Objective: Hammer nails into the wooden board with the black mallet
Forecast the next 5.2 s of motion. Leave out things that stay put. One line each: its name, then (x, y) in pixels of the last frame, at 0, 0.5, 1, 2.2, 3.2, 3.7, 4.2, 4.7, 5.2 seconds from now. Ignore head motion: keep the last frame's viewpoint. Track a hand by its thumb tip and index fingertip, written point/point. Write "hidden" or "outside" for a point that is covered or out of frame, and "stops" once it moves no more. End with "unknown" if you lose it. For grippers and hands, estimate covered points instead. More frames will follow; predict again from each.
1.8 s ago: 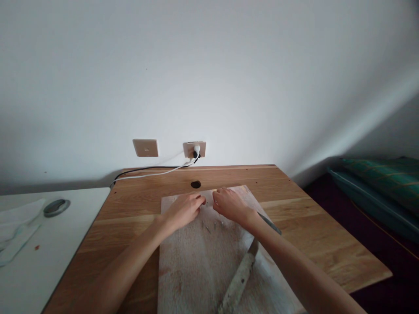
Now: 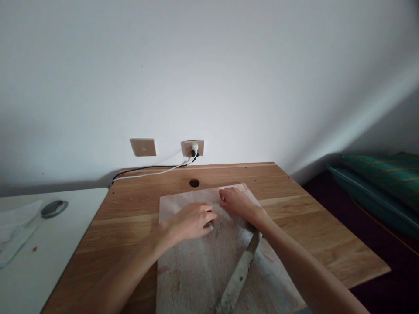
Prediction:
black mallet with pale handle: (247, 256) (247, 256) (247, 256) (247, 256) (251, 252) (205, 256) (149, 262) (136, 265) (143, 263)
pale wooden board: (213, 251) (213, 251) (213, 251) (213, 251) (220, 254) (178, 262) (130, 263) (123, 264) (132, 263)
left hand: (210, 226)/(209, 227) (204, 208)/(208, 208) (201, 203)/(210, 205) (198, 205)/(201, 210) (173, 252)/(174, 241) (114, 247)/(114, 243) (41, 245)/(45, 244) (42, 252)/(42, 248) (53, 253)/(48, 248)
right hand: (221, 203)/(223, 199) (219, 203)/(222, 200) (219, 201)/(222, 200) (265, 232)/(264, 236) (293, 263)/(288, 256) (256, 269)/(250, 262) (205, 285)/(200, 281) (205, 268)/(205, 262) (204, 273)/(200, 272)

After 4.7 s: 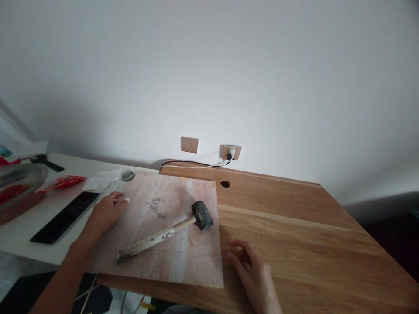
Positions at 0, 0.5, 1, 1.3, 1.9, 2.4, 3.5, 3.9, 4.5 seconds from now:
black mallet with pale handle: (175, 229) (181, 229) (245, 248) (262, 259) (263, 257) (263, 257) (298, 245) (286, 214) (283, 215)
pale wooden board: (164, 227) (169, 229) (220, 244) (231, 252) (227, 244) stops
small steel nail: hidden hidden hidden hidden hidden (240, 213) (251, 202) (259, 204) (262, 206)
left hand: (125, 198)/(123, 197) (131, 201)/(126, 198) (177, 219)/(178, 208) (188, 220)/(190, 213) (237, 204)/(237, 208) (237, 209)/(239, 213) (247, 201)/(252, 203) (257, 204)/(262, 206) (259, 205)/(264, 207)
right hand: (231, 250)/(229, 248) (229, 253)/(225, 253) (297, 268)/(295, 266) (318, 281)/(316, 280) (312, 273)/(308, 280) (268, 261)/(261, 248) (284, 226)/(289, 225) (279, 206)/(272, 202) (279, 208)/(276, 208)

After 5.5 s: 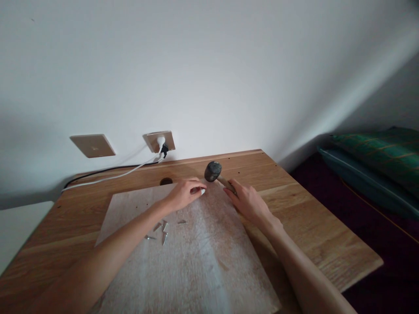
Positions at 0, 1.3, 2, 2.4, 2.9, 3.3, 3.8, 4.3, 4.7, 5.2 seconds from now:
left hand: (201, 190)/(207, 190) (204, 195)/(208, 194) (203, 194)/(207, 185) (203, 195)/(209, 183) (204, 195)/(209, 185) (203, 194)/(209, 185) (204, 195)/(209, 178) (204, 195)/(209, 181) stops
right hand: (226, 190)/(228, 192) (239, 196)/(236, 194) (236, 200)/(234, 200) stops

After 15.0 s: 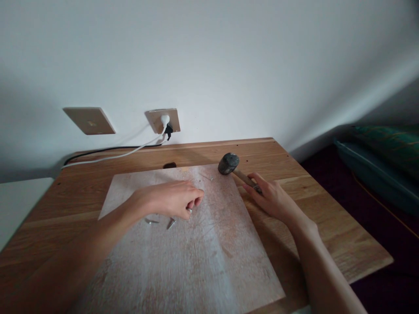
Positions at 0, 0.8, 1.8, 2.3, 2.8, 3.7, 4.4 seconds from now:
black mallet with pale handle: (245, 179) (244, 179) (236, 177) (229, 184) stops
small steel nail: (191, 209) (197, 178) stops
left hand: (183, 209)/(192, 212) (196, 179)/(199, 179) (196, 181)/(203, 170) stops
right hand: (246, 185)/(245, 182) (246, 185)/(245, 183) (239, 188)/(235, 181) (234, 193)/(227, 182) stops

